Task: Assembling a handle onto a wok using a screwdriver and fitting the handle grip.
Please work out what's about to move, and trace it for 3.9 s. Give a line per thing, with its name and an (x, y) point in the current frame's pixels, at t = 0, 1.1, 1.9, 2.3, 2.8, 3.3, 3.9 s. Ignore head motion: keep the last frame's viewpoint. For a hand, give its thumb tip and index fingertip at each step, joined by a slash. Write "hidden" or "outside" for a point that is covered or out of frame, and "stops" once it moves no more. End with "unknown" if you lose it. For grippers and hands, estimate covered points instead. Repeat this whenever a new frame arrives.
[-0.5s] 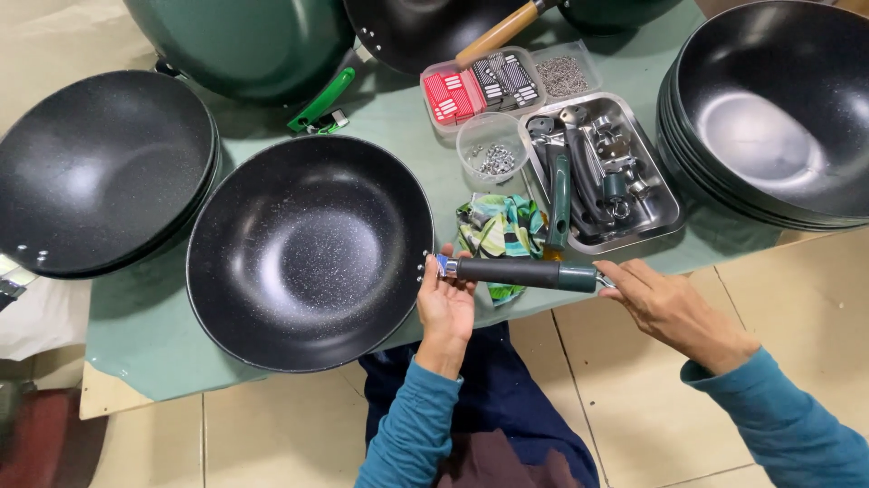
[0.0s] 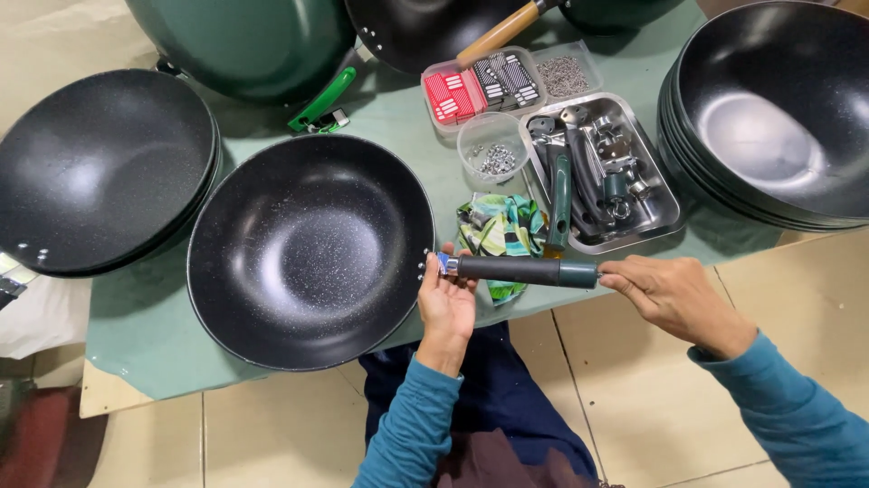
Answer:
right hand: (608, 284)/(602, 271) (602, 267)/(602, 269) (626, 281)/(586, 259) (604, 296)/(576, 246) (601, 267)/(627, 301) (598, 262)/(599, 293) (607, 302)/(597, 270)

